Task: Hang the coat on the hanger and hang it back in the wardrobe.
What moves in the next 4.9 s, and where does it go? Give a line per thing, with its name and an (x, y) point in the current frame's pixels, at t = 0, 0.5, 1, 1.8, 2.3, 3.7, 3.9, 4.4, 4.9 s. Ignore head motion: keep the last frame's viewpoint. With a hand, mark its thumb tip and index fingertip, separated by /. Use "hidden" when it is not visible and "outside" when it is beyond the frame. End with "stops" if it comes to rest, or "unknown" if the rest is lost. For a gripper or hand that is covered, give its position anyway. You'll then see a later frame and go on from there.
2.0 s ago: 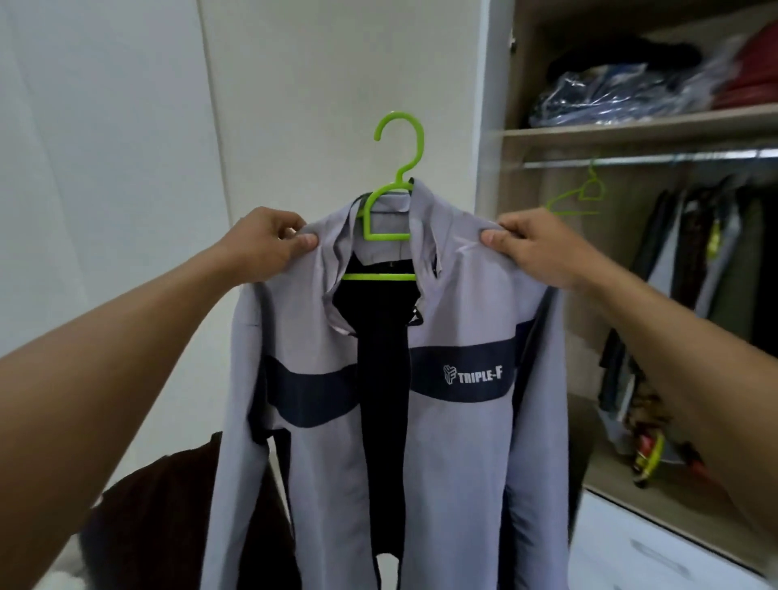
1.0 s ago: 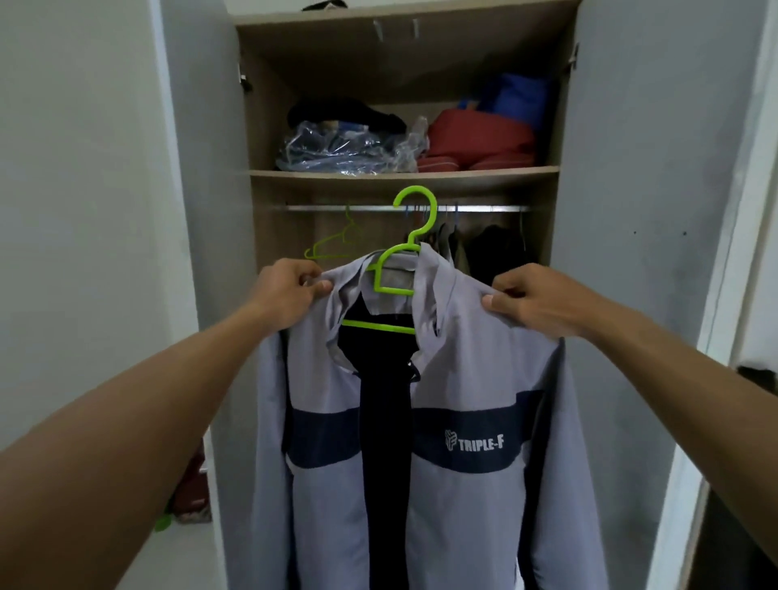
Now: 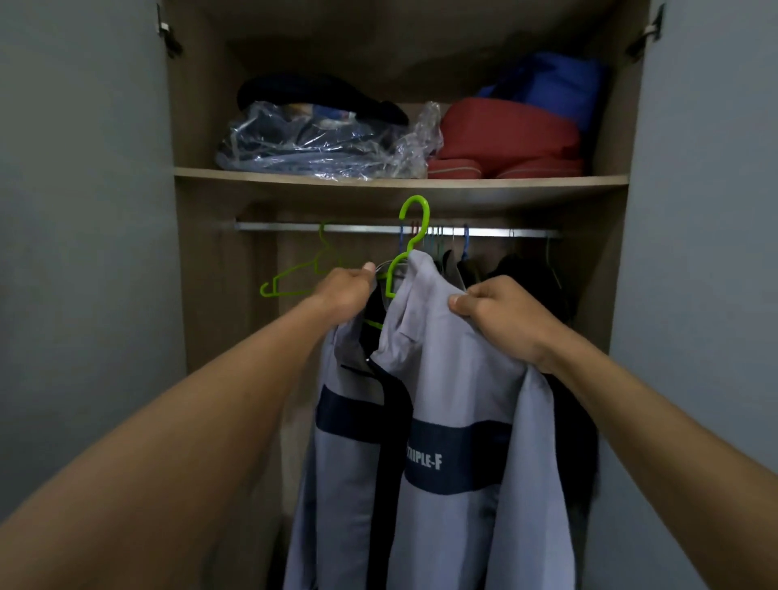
grey jacket with navy stripe: (432, 444) (389, 405) (376, 376) (376, 347) (386, 356) (381, 346) stops
green plastic hanger: (396, 277) (382, 246) (371, 224) (383, 236) (385, 247) (385, 239) stops
green plastic hanger: (319, 270) (319, 270) (319, 270) (319, 270) (319, 270) (325, 262) (322, 256) (323, 253) (339, 277)
left hand: (371, 261)/(377, 295) (394, 268)/(387, 282) (376, 250)/(377, 253) (384, 250)/(379, 261) (391, 257)/(387, 271) (317, 271)/(322, 262) (313, 260)/(318, 257) (311, 257)/(315, 255) (308, 280)/(313, 281)
right hand: (449, 300)/(473, 320) (389, 286)/(399, 311) (347, 281)/(348, 285) (369, 280)/(371, 280) (377, 287)/(386, 267) (342, 266)/(348, 260) (345, 256)/(352, 254) (354, 252)/(359, 259) (389, 278)/(389, 282)

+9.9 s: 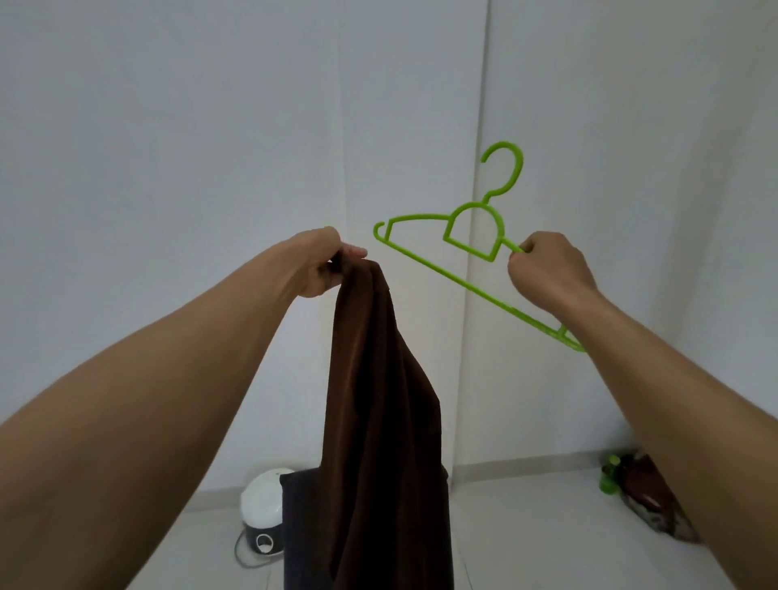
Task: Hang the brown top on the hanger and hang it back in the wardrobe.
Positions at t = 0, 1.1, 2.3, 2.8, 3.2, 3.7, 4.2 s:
green plastic hanger: (474, 235) (468, 191) (463, 197) (514, 206) (493, 212) (443, 229) (415, 227)
brown long-sleeved top: (383, 438) (345, 430) (400, 473) (228, 530) (125, 545) outside outside
left hand: (335, 260)/(356, 259) (384, 223)/(361, 225) (335, 342)/(346, 352) (316, 245)/(318, 268) (278, 232)/(279, 253) (351, 256)/(341, 263) (423, 168)/(398, 200)
right hand: (523, 258)/(516, 259) (527, 224)/(491, 226) (491, 241)/(496, 254) (600, 215)/(576, 212) (583, 222)/(564, 219) (537, 223)/(506, 213) (502, 220)/(499, 186)

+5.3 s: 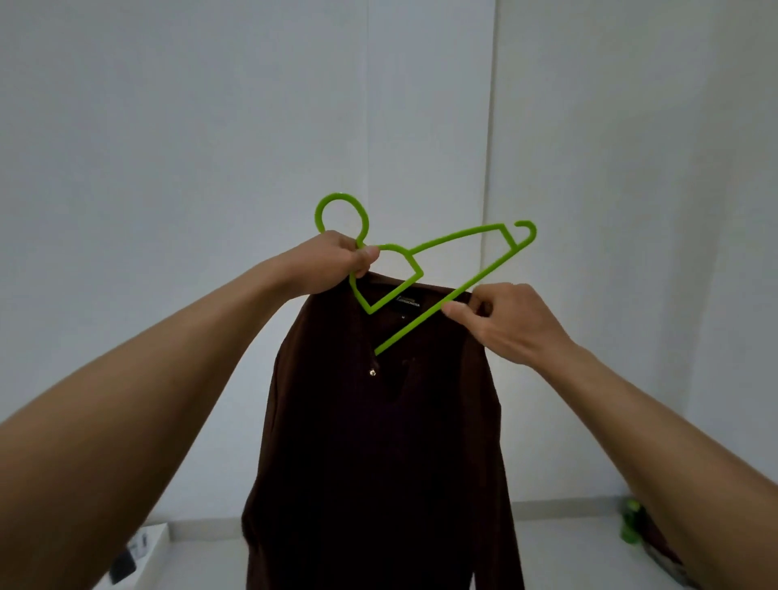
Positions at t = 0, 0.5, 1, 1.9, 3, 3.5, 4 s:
green plastic hanger: (385, 280) (404, 291) (398, 298) (383, 278) (402, 283) (407, 301) (405, 285)
brown long-sleeved top: (383, 444) (438, 434) (442, 429) (437, 419) (418, 432) (390, 436) (406, 436)
left hand: (378, 248)/(358, 280) (395, 267)/(378, 297) (385, 283)/(381, 311) (369, 259)/(352, 286) (402, 260)/(377, 276) (414, 275)/(394, 292) (411, 260)/(396, 279)
right hand: (449, 307)/(477, 327) (500, 290)/(497, 285) (524, 267)/(515, 253) (547, 236)/(538, 254) (490, 282)/(488, 276) (464, 307)/(445, 282) (483, 300)/(474, 294)

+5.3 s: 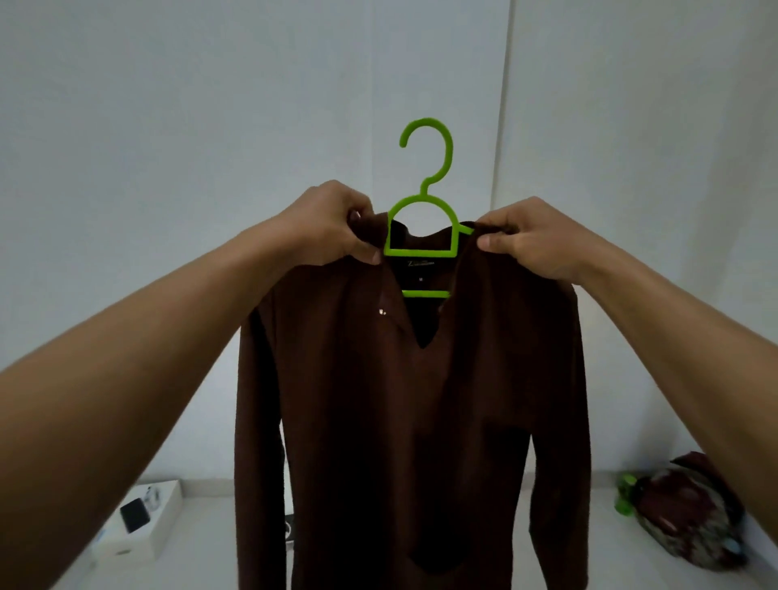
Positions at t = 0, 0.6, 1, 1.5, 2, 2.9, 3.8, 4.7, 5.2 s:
green plastic hanger: (422, 231) (424, 212) (418, 214) (402, 230) (406, 224) (415, 206) (652, 237) hidden hidden
brown long-sleeved top: (407, 414) (421, 413) (392, 407) (406, 420) (391, 418) (424, 408) (549, 475) hidden outside
left hand: (379, 260)/(368, 241) (368, 221)/(371, 232) (365, 214)/(365, 219) (351, 246)/(351, 247) (354, 233)/(360, 235) (338, 239)/(343, 241) (546, 245)/(545, 251) outside outside
right hand: (482, 240)/(463, 242) (488, 246)/(481, 232) (514, 246)/(505, 251) (498, 246)/(488, 243) (503, 254)/(495, 248) (520, 224)/(518, 234) outside unknown

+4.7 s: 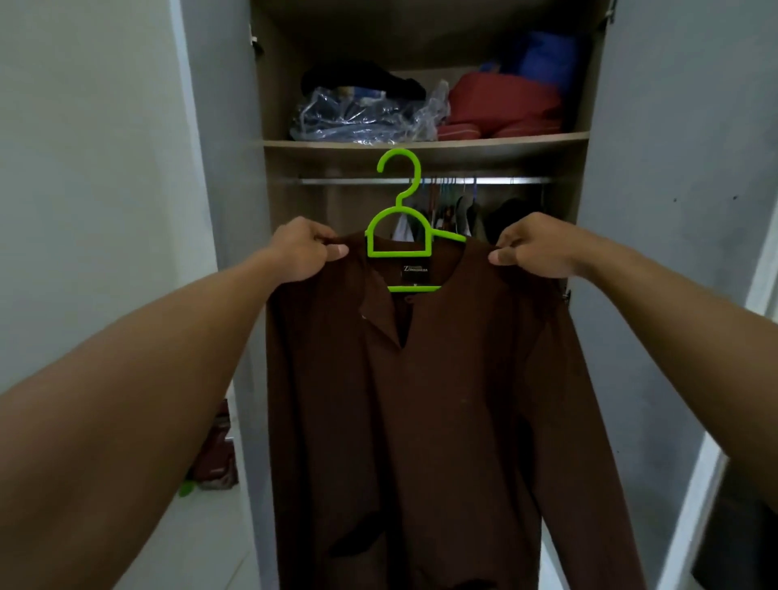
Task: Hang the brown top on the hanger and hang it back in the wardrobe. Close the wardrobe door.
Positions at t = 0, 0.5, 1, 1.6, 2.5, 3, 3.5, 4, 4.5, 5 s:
green plastic hanger: (399, 236) (388, 227) (372, 197) (374, 195) (369, 189) (377, 197) stops
brown long-sleeved top: (419, 420) (394, 366) (401, 322) (392, 314) (362, 296) (376, 297) (380, 301) (370, 303) stops
left hand: (346, 246)/(337, 244) (349, 233)/(343, 233) (352, 205)/(343, 206) (390, 196)/(386, 208) (370, 199)/(372, 203) (382, 208)/(383, 211) (382, 213)/(381, 216) (373, 203)/(373, 208) (357, 220)/(354, 207) (332, 228)/(331, 213)
right hand: (486, 253)/(488, 257) (457, 248)/(462, 259) (415, 209)/(426, 219) (391, 215)/(398, 227) (359, 209)/(367, 211) (371, 221)/(371, 222) (370, 226)/(377, 227) (381, 211)/(386, 215) (376, 218)/(382, 211) (356, 222)/(365, 201)

